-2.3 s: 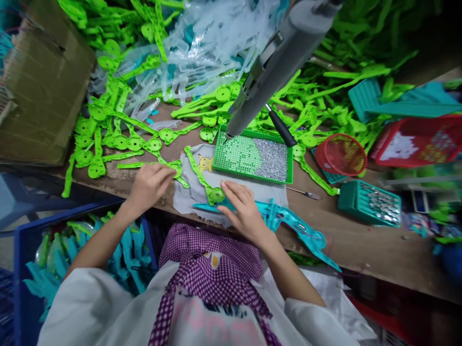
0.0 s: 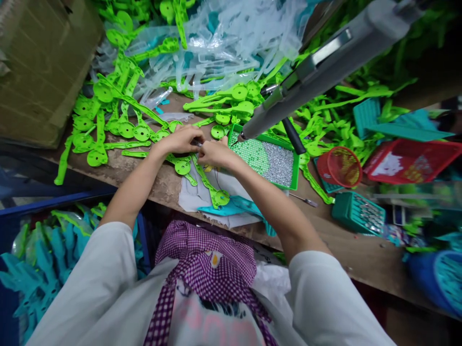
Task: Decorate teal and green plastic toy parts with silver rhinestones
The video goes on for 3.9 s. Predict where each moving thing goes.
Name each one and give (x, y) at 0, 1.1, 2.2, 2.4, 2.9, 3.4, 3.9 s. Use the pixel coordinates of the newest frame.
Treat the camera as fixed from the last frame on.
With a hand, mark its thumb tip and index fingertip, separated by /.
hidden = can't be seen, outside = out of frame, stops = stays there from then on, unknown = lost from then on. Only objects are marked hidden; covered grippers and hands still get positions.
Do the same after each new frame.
green plastic toy arm with round end: (206, 182) (207, 180) (206, 180) (206, 179) (202, 172) (199, 164) (199, 163)
left hand: (200, 149)/(202, 144) (201, 166)/(205, 152) (198, 164)/(205, 154) (201, 163)/(204, 155) (198, 160)/(205, 154) (196, 163)/(203, 153) (200, 160)/(201, 154)
right hand: (201, 160)/(201, 161) (206, 158)/(204, 162) (204, 152)/(203, 158) (203, 156)/(202, 162) (202, 160)/(202, 165) (199, 165)/(200, 171) (197, 164)/(199, 170)

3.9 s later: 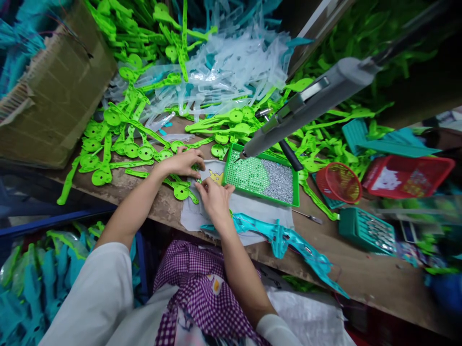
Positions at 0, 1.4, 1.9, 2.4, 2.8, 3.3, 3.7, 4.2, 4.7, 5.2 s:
green plastic toy arm with round end: (200, 181) (200, 183) (201, 183) (201, 185) (203, 187) (207, 196) (206, 193) (209, 200) stops
right hand: (199, 182)/(201, 188) (204, 179)/(205, 183) (201, 181)/(201, 183) (202, 191)/(197, 191) (205, 197)/(200, 196) (213, 192)/(215, 195) (209, 196)/(205, 195) (207, 198)/(205, 198) (211, 200)/(212, 199) (209, 197)/(212, 198)

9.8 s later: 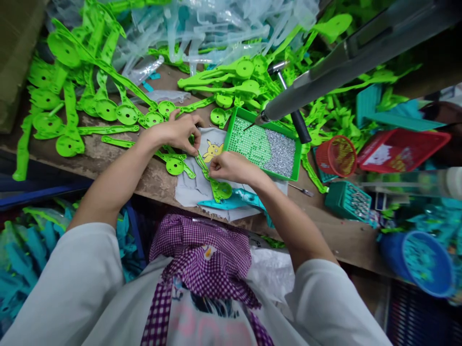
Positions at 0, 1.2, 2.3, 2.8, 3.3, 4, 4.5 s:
green plastic toy arm with round end: (209, 177) (208, 176) (208, 176) (208, 176) (209, 176) (209, 175) (216, 184)
left hand: (199, 155)/(197, 149) (200, 160)/(200, 148) (195, 154)/(194, 150) (196, 154)/(194, 150) (200, 158)/(194, 151) (209, 159)/(210, 152) (212, 172)/(211, 172)
right hand: (213, 173)/(212, 176) (203, 165)/(206, 163) (203, 164)/(203, 162) (204, 164)/(202, 162) (206, 166)/(206, 166) (213, 170)/(213, 173) (218, 190)/(213, 187)

